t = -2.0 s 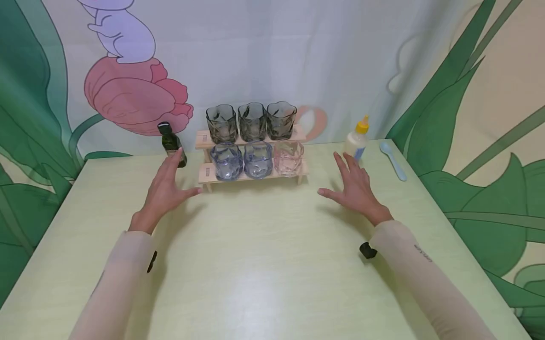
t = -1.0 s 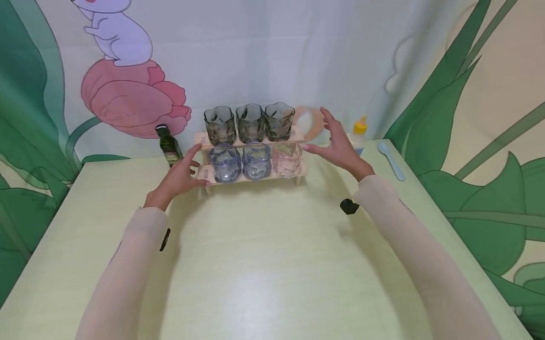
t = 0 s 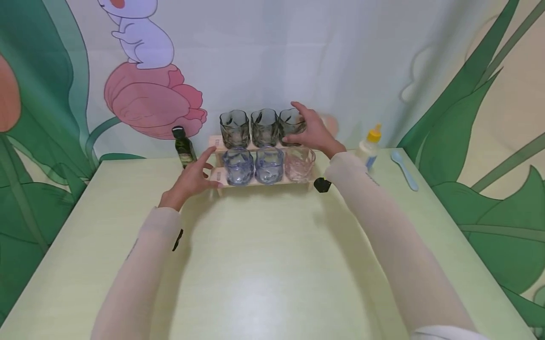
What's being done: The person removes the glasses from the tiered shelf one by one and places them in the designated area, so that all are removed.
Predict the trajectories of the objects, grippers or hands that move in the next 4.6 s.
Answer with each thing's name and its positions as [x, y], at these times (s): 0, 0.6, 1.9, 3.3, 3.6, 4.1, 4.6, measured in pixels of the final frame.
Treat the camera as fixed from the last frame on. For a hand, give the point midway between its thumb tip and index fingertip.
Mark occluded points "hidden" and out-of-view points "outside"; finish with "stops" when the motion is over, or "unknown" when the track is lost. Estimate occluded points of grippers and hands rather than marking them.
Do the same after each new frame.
smoky grey glass: [292, 127] [292, 127] [293, 127] [322, 127] [327, 132] [334, 144] [338, 153]
right hand: [286, 125] [284, 125] [287, 123] [314, 124] [319, 129] [326, 141] [329, 149]

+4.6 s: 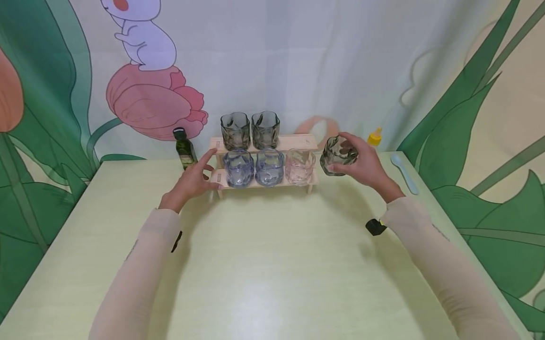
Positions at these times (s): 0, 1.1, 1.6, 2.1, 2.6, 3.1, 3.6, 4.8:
smoky grey glass: [338, 156] [340, 176] [336, 183] [336, 187] [335, 188] [336, 183] stops
right hand: [329, 152] [331, 173] [330, 180] [330, 184] [330, 184] [332, 176] [322, 150] [274, 127]

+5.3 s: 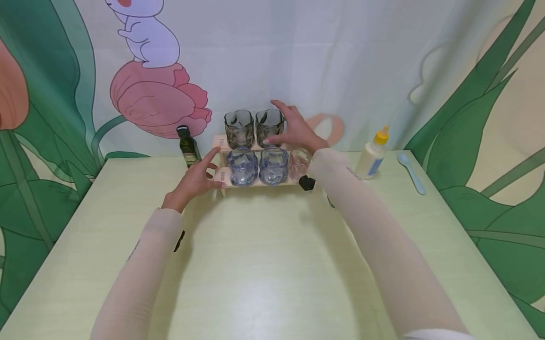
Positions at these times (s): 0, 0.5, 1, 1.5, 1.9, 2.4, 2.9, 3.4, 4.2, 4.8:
smoky grey glass: [270, 127] [268, 127] [268, 128] [268, 129] [269, 129] [272, 126] [282, 122] [296, 124] [322, 132] [338, 142]
right hand: [268, 125] [262, 127] [262, 127] [262, 128] [262, 128] [265, 125] [274, 120] [287, 122] [312, 132] [326, 141]

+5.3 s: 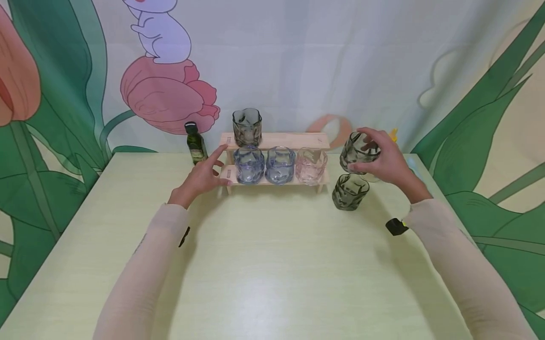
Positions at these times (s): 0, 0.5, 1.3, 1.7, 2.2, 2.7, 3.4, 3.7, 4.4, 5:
smoky grey glass: [359, 153] [372, 161] [389, 172] [389, 179] [386, 188] [381, 192] stops
right hand: [347, 149] [359, 156] [374, 169] [375, 174] [373, 182] [368, 187] [367, 188] [367, 187] [366, 186] [371, 177]

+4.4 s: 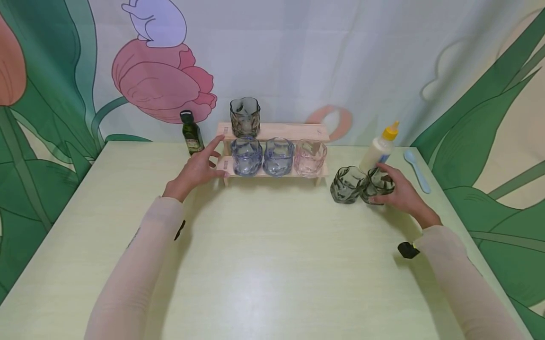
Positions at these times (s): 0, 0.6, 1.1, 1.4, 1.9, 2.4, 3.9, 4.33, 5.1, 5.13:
right hand: [366, 180] [370, 171] [355, 153] [336, 139] [312, 130] [291, 122] [246, 118] stops

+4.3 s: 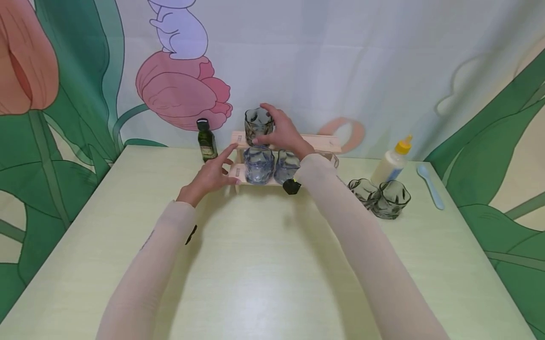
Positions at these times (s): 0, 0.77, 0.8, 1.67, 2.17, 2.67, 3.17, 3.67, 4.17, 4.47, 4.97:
smoky grey glass: [259, 127] [258, 127] [258, 127] [264, 122] [277, 120] [290, 126] [311, 131] [330, 137] [349, 143] [359, 149] [377, 157]
right hand: [258, 126] [255, 127] [255, 127] [262, 122] [274, 120] [286, 125] [305, 131] [324, 136] [342, 142] [350, 146] [367, 153]

